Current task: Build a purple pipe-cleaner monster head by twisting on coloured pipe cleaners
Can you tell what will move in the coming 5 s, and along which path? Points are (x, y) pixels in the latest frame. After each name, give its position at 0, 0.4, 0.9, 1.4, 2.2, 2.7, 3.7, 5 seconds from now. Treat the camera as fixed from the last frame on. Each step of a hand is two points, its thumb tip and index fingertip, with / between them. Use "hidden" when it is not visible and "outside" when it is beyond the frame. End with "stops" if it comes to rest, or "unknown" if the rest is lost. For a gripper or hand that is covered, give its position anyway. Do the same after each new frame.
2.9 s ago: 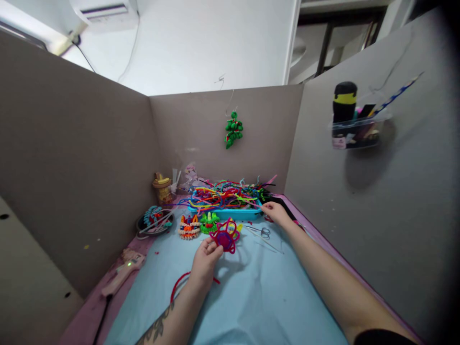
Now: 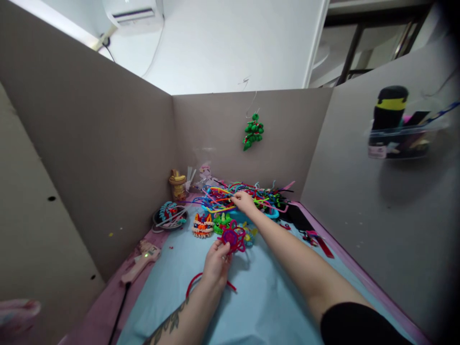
purple and magenta pipe-cleaner head frame: (232, 239) (232, 238) (230, 238) (230, 238) (215, 225) (217, 226) (249, 248) (247, 253)
yellow pipe cleaner: (224, 192) (224, 192) (215, 204) (245, 179) (267, 270) (277, 272) (297, 276) (293, 280)
red pipe cleaner: (198, 275) (198, 275) (198, 275) (198, 275) (231, 230) (248, 207) (258, 214) (258, 214)
left hand: (231, 243)/(225, 241) (231, 242)/(225, 241) (230, 242)/(224, 241) (230, 242)/(225, 241) (213, 232)/(210, 229) (216, 232)/(211, 228) (245, 253)/(244, 245) (250, 256)/(244, 252)
right hand: (232, 198)/(233, 203) (232, 192)/(231, 196) (210, 214)/(212, 212) (247, 158)/(244, 158) (223, 279)/(223, 282) (268, 200)/(263, 202) (260, 253)/(255, 255) (254, 257)/(255, 262)

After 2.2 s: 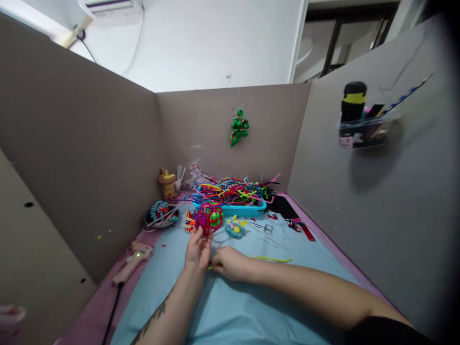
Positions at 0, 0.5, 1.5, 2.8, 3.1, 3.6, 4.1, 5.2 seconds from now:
purple and magenta pipe-cleaner head frame: (205, 220) (206, 221) (236, 238) (234, 243) (233, 242) (231, 241) (234, 243) (232, 245)
yellow pipe cleaner: (255, 258) (263, 259) (281, 261) (278, 264) (277, 263) (279, 265) (280, 264) (276, 262)
red pipe cleaner: (221, 223) (236, 201) (243, 207) stops
left hand: (202, 227)/(200, 224) (206, 226)/(201, 223) (232, 243)/(232, 236) (237, 246)/(232, 243) (241, 248)/(232, 243) (238, 250)/(228, 242) (238, 248)/(230, 242) (242, 249)/(232, 243)
right hand: (214, 270)/(214, 273) (254, 193)/(250, 195) (246, 242)/(242, 244) (241, 246)/(242, 251) (242, 248)/(241, 253) (236, 256)/(239, 251) (239, 251)/(239, 251) (244, 252)/(238, 256)

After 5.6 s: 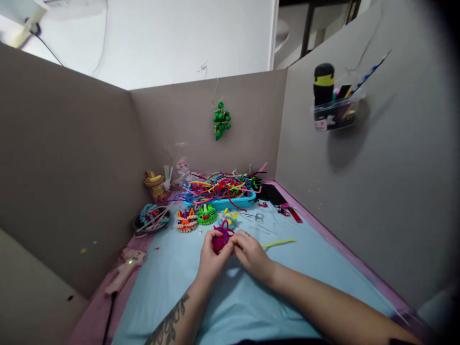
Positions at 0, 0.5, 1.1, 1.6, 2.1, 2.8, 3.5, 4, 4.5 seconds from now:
yellow pipe cleaner: (267, 247) (269, 243) (268, 242) (266, 236) (265, 237) (269, 237) stops
right hand: (233, 245)/(230, 249) (233, 239)/(233, 241) (234, 241)/(228, 243) (235, 246)/(226, 247) (235, 242)/(229, 245) (234, 242)/(234, 245) (238, 243)/(236, 248) (236, 239)/(236, 247) (237, 236)/(234, 237)

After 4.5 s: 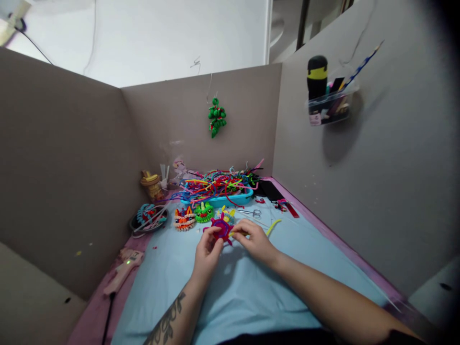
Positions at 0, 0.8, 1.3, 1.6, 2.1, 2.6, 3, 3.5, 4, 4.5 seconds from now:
yellow pipe cleaner: (268, 234) (268, 227) (263, 231) (262, 231) (247, 220) (239, 211) (237, 208) (247, 221) (243, 228) (246, 260)
left hand: (221, 240)/(220, 230) (216, 238)/(210, 224) (227, 242)/(226, 233) (223, 239)/(222, 231) (223, 238)/(221, 230) (225, 240)/(223, 231) (227, 241)/(225, 232) (226, 242)/(225, 232) (229, 244)/(230, 237) (221, 239)/(221, 232)
right hand: (233, 234)/(231, 234) (235, 229)/(234, 231) (231, 237)/(230, 240) (232, 236)/(227, 236) (236, 233)/(230, 230) (235, 236)/(228, 235) (238, 235)/(230, 239) (235, 238)/(232, 241) (234, 243)/(233, 237) (233, 254)/(236, 232)

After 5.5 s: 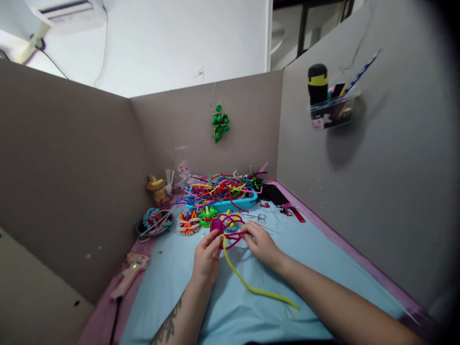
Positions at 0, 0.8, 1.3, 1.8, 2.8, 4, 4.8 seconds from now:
purple and magenta pipe-cleaner head frame: (224, 229) (229, 232) (228, 231) (228, 230) (236, 226) (232, 244) (232, 246)
yellow pipe cleaner: (250, 288) (258, 299) (270, 290) (276, 275) (291, 221) (295, 229) (281, 222)
left hand: (221, 239)/(218, 232) (231, 245)/(230, 236) (232, 245)/(231, 240) (233, 246)/(234, 242) (223, 240)/(222, 236) (212, 231)/(218, 238) (214, 229)/(212, 244)
right hand: (245, 235)/(241, 237) (239, 246)/(232, 245) (235, 243)/(238, 246) (237, 241)/(239, 243) (248, 222)/(247, 228) (244, 238)/(244, 243) (246, 236)/(249, 240)

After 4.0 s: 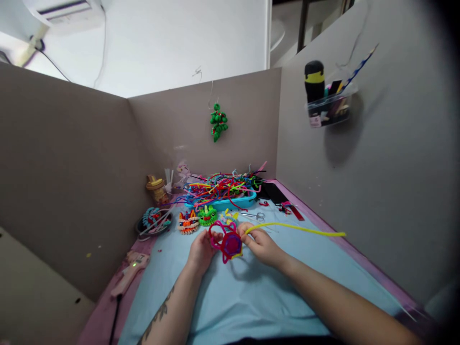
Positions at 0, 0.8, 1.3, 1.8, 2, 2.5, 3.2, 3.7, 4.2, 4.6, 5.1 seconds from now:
purple and magenta pipe-cleaner head frame: (229, 242) (229, 245) (233, 227) (229, 241) (230, 246) (225, 246) (226, 234) (232, 229) (225, 244) (226, 251) (224, 249)
yellow pipe cleaner: (291, 227) (278, 220) (305, 245) (287, 243) (275, 236) (278, 239) (284, 272) (261, 288) (286, 259) (287, 251) (289, 255)
left hand: (210, 230)/(216, 236) (212, 228)/(210, 243) (212, 233)/(204, 219) (238, 256)/(233, 232) (239, 258)/(235, 235) (235, 256)/(227, 232) (229, 251)/(216, 226) (228, 245)/(224, 227) (236, 257)/(224, 230) (242, 259)/(229, 231) (238, 258)/(215, 227)
right hand: (241, 236)/(241, 241) (242, 234)/(246, 239) (245, 226)/(245, 231) (234, 241)/(237, 245) (235, 240)/(238, 244) (233, 242)/(236, 245) (231, 243)/(230, 246) (230, 248)/(226, 252) (231, 247)/(235, 249) (230, 250)/(237, 246) (230, 251)/(238, 243)

